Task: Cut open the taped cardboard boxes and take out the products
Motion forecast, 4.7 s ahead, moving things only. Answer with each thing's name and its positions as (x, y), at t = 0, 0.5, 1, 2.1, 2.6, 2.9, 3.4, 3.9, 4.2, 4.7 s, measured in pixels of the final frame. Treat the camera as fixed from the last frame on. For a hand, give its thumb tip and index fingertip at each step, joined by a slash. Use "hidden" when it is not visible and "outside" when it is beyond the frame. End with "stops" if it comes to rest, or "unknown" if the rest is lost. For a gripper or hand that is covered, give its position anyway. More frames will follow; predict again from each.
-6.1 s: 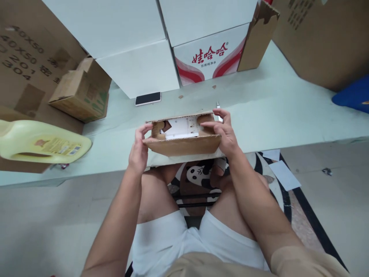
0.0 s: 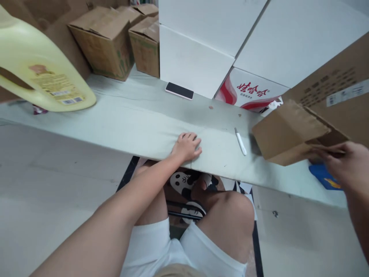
plain brown cardboard box: (294, 135) (283, 120) (276, 111) stops
cardboard box with green print: (105, 43) (105, 43) (105, 43) (105, 41) (107, 44) (110, 54) (115, 70) (154, 89) (194, 101) (196, 117)
left hand: (199, 148)/(199, 143) (198, 148)/(199, 141) (198, 148)/(199, 142) (124, 52)/(94, 24) (138, 58)/(106, 37) unknown

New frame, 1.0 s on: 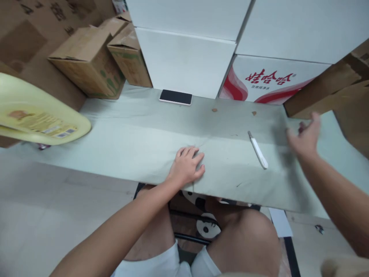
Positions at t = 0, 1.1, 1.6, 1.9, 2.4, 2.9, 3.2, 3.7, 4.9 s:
cardboard box with green print: (91, 63) (98, 60) (99, 63) (103, 72) (108, 89) (148, 101) (194, 106) (200, 124) (227, 133)
white utility knife: (258, 151) (258, 151) (258, 151) (258, 151) (258, 151) (258, 151) (258, 151) (258, 151) (265, 159)
left hand: (203, 165)/(204, 156) (107, 69)/(71, 48) (120, 73)/(85, 59) unknown

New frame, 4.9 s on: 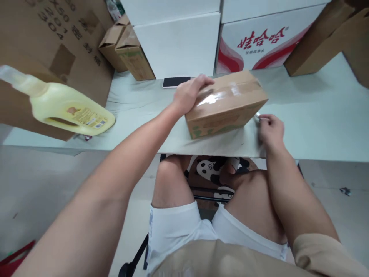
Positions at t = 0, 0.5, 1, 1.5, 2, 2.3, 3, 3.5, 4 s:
cardboard box with green print: (225, 104) (229, 100) (228, 99) (226, 106) (236, 104) (239, 105) stops
white utility knife: (261, 117) (269, 101) (290, 62) (263, 81) (297, 78) (321, 79) (340, 76) (335, 74) (339, 80)
left hand: (205, 80)/(214, 86) (213, 69)/(216, 83) (208, 112)/(200, 90) (212, 112)/(206, 97) (212, 111)/(206, 96) (211, 112)/(206, 96) (212, 109)/(206, 94) stops

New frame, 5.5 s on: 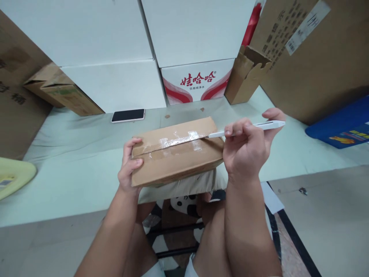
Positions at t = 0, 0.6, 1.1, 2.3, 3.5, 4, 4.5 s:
cardboard box with green print: (176, 152) (178, 152) (178, 152) (150, 152) (121, 157) (132, 159) (127, 173)
white utility knife: (245, 129) (273, 138) (266, 133) hidden (210, 143) stops
left hand: (142, 161)/(138, 142) (142, 158)/(132, 136) (140, 155)/(133, 134) (89, 168)/(93, 161) unknown
right hand: (243, 126)/(264, 119) (273, 135)/(295, 132) (261, 129)/(279, 128) (199, 135)/(202, 141) (168, 156)/(154, 146) (174, 157)/(159, 159) (147, 177)/(150, 179)

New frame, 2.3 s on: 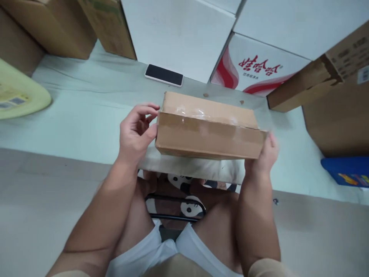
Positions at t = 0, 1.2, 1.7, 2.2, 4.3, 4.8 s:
cardboard box with green print: (209, 129) (215, 126) (213, 132) (205, 145) hidden (131, 96)
white Su-per Meal product box: hidden (203, 148) (203, 148) (203, 148) (292, 98) (231, 117)
right hand: (256, 130)/(252, 135) (255, 143)/(227, 125) (270, 147)/(228, 141) (220, 155)/(213, 157) (292, 140)/(270, 127) (261, 133)/(259, 130)

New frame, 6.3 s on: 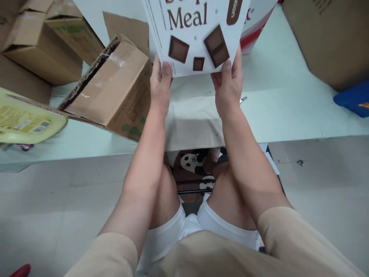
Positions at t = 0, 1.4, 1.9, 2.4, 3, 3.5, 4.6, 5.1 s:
cardboard box with green print: (107, 88) (107, 88) (107, 88) (107, 88) (94, 94) (109, 112) (282, 65) (278, 34)
white Su-per Meal product box: (197, 32) (273, 68) (265, 52) (258, 39) (205, 16) (205, 16) (205, 16) hidden
left hand: (166, 56)/(163, 45) (185, 120)/(175, 127) (190, 115)/(179, 122) (188, 113)/(179, 120) (188, 115)/(190, 126) (180, 114)/(184, 123) (193, 123)/(194, 133) (194, 121)/(194, 131)
right hand: (229, 54)/(237, 31) (265, 92)/(280, 87) unknown

